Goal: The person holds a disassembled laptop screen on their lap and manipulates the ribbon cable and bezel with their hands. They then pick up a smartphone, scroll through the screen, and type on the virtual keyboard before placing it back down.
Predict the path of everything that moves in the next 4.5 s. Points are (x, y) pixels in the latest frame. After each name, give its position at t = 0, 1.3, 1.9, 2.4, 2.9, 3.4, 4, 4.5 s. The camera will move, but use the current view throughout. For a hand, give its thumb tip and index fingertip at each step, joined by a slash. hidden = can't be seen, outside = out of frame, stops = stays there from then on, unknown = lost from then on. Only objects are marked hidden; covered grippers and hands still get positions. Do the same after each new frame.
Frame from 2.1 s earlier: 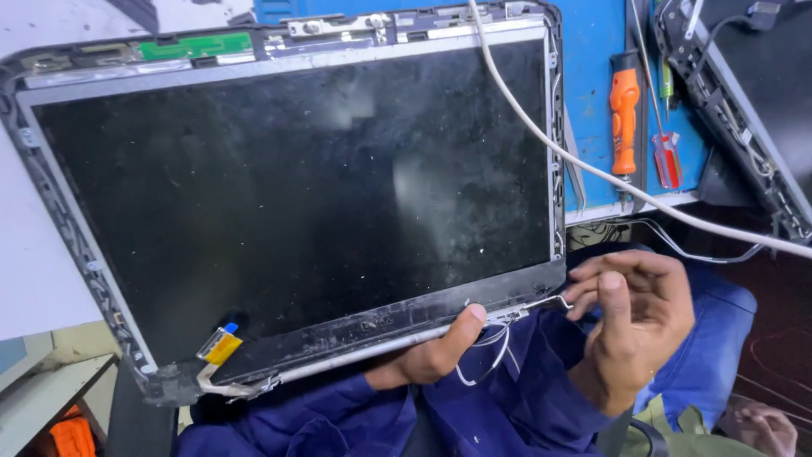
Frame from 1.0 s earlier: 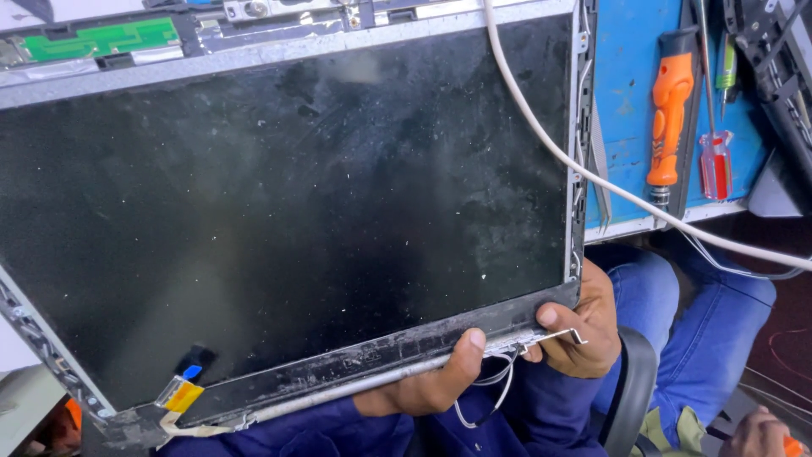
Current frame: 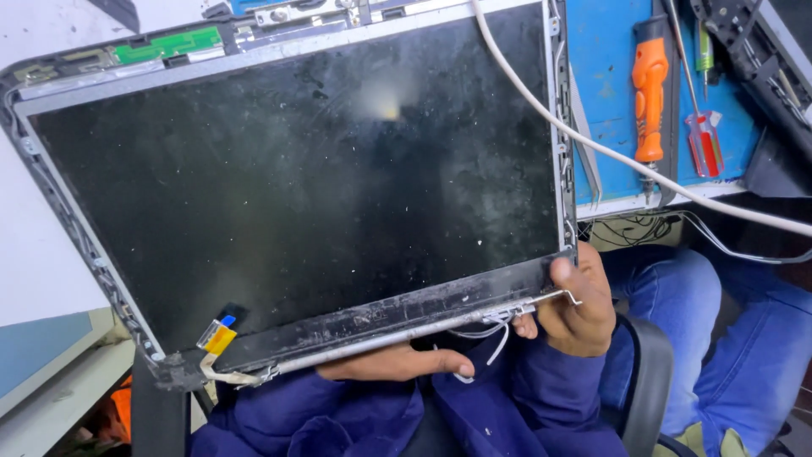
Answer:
Dell laptop screen assembly: (311, 184) (332, 145) (342, 140) (330, 140) (329, 140) (313, 138) (319, 137) (346, 161)
left hand: (468, 372)/(455, 305) (508, 322)/(519, 303) (513, 311)/(525, 288) (523, 286)/(517, 268) (514, 282)/(512, 271) (516, 307)/(513, 295) (515, 316)/(508, 325) (534, 327)/(533, 325)
right hand: (557, 250)/(520, 296) (528, 279)/(506, 266) (545, 266)/(536, 271) (548, 253)/(584, 224) (521, 240)/(522, 267) (513, 233)/(531, 250) (499, 232)/(510, 234) (718, 257)/(599, 242)

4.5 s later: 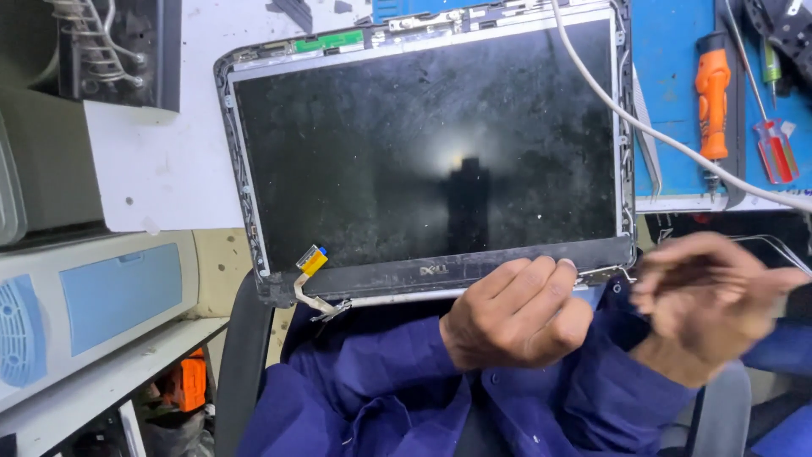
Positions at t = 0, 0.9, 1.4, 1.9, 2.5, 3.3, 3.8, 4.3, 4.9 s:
Dell laptop screen assembly: (429, 150) (429, 146) (409, 138) (417, 134) (428, 134) (411, 138) (417, 147) (422, 144) (413, 145)
left hand: (573, 303)/(572, 306) (590, 273)/(600, 273) (585, 266)/(585, 266) (581, 261)/(589, 247) (587, 251)/(592, 224) (585, 271)/(596, 261) (565, 383)/(551, 353) (526, 276)/(539, 259) (538, 264)/(540, 262)
right hand: (773, 274)/(653, 262) (761, 299)/(714, 316) (723, 276)/(695, 294) (577, 265)/(608, 231) (581, 259)/(594, 261) (636, 255)/(626, 242) (574, 257)/(579, 255) (588, 264)/(571, 259) (553, 279)/(563, 261)

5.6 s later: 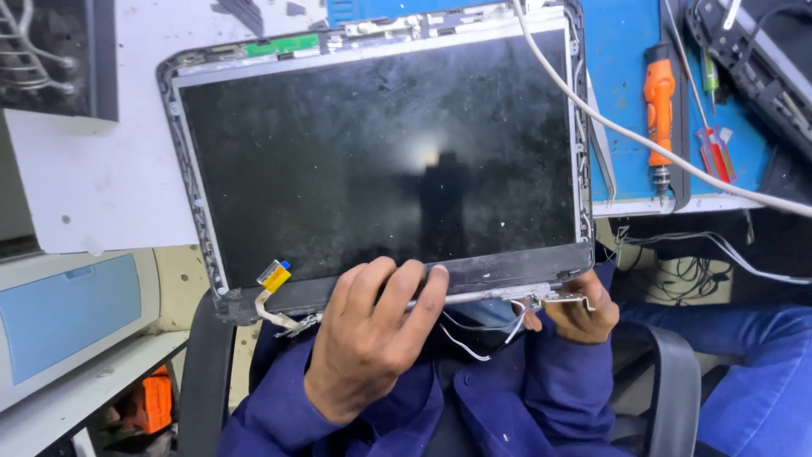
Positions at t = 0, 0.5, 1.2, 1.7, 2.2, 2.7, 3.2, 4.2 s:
Dell laptop screen assembly: (383, 159) (403, 165) (410, 178) (403, 183) (373, 196) (377, 192) (384, 173) (445, 150)
left hand: (420, 283)/(440, 272) (407, 295)/(421, 286) (418, 299)/(423, 306) (415, 302)/(416, 306) (435, 329)/(439, 322) (520, 321)/(515, 305) (519, 304)/(515, 298) outside/(576, 453)
right hand: (494, 309)/(494, 289) (493, 321)/(497, 295) (460, 280)/(461, 317) (463, 315)/(459, 322) (554, 315)/(542, 276) (567, 252)/(544, 268) (584, 255)/(561, 270) (553, 349)/(501, 293)

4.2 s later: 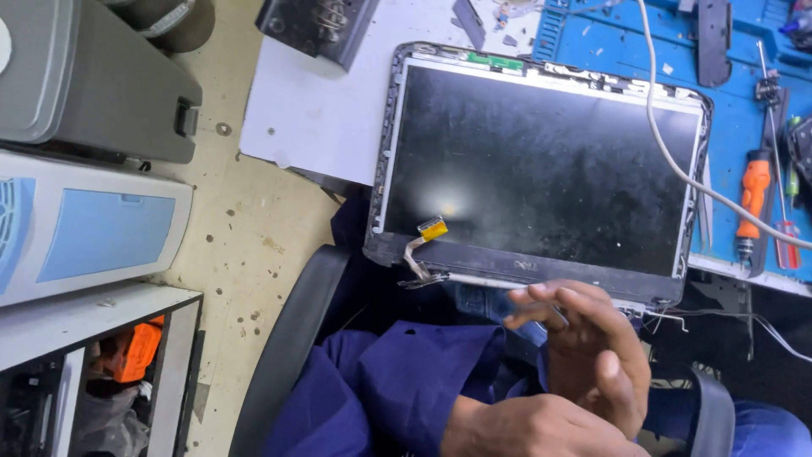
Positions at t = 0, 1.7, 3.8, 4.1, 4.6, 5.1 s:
Dell laptop screen assembly: (539, 175) (539, 175) (539, 175) (539, 175) (539, 175) (482, 85)
left hand: (584, 456)/(629, 434) outside/(687, 428) outside unknown
right hand: (607, 351)/(563, 296) (774, 389)/(761, 294) unknown

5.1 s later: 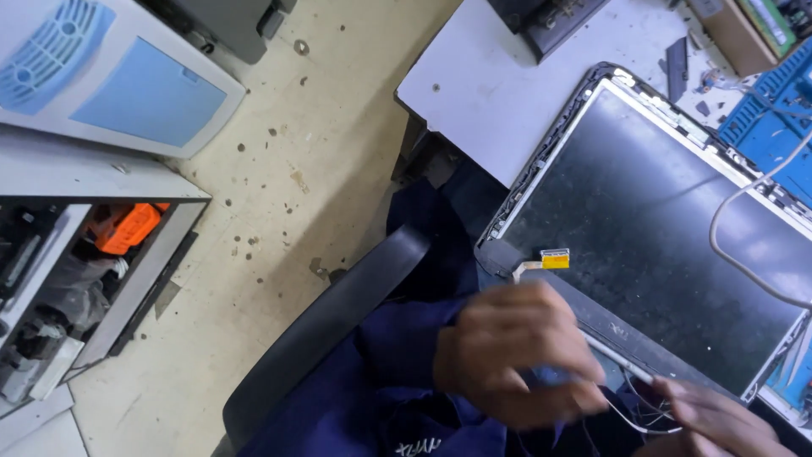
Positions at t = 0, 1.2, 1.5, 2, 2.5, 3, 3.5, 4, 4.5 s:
Dell laptop screen assembly: (666, 248) (638, 274) (631, 267) (624, 259) (636, 246) (652, 262) (657, 267) (653, 275) (653, 278)
left hand: (576, 392)/(596, 383) (485, 308)/(464, 322) (475, 299)/(473, 319) (475, 281)/(463, 308) (475, 254)/(480, 281) (492, 267)/(488, 304) (486, 275)/(480, 311) (444, 254)/(449, 291) (490, 294)/(491, 254)
right hand: (651, 446)/(647, 406) (485, 321)/(501, 313) (486, 317)/(499, 315) (482, 308)/(493, 305) (524, 282)/(520, 270) (582, 367)/(600, 348) (619, 420)/(680, 381) (622, 423)/(676, 394) (616, 420)/(671, 394)

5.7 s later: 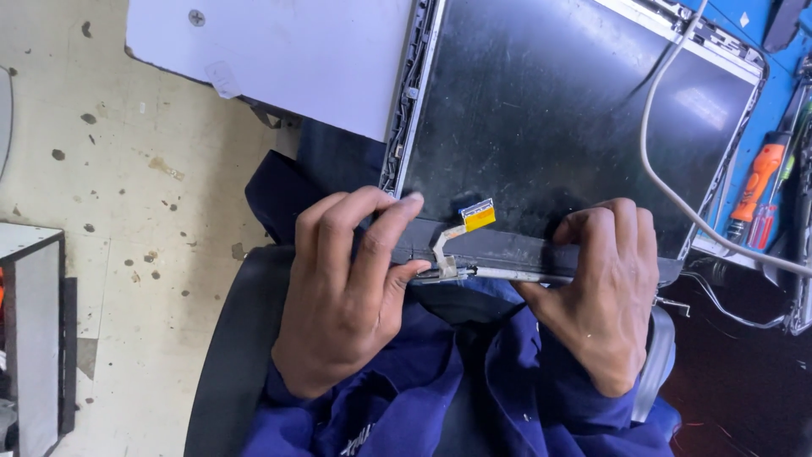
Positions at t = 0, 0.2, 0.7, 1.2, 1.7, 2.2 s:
Dell laptop screen assembly: (571, 140) (570, 141) (573, 147) (584, 145) (598, 151) (629, 137)
left hand: (428, 251)/(413, 199) (434, 261)/(421, 211) (431, 273)/(430, 213) (524, 249)/(521, 233) (516, 212)/(516, 224) (507, 210)/(537, 218)
right hand: (507, 260)/(568, 239) (508, 258)/(562, 224) (508, 262)/(542, 240) (530, 234)/(544, 239) (532, 248)/(549, 243) (616, 287)/(635, 242)

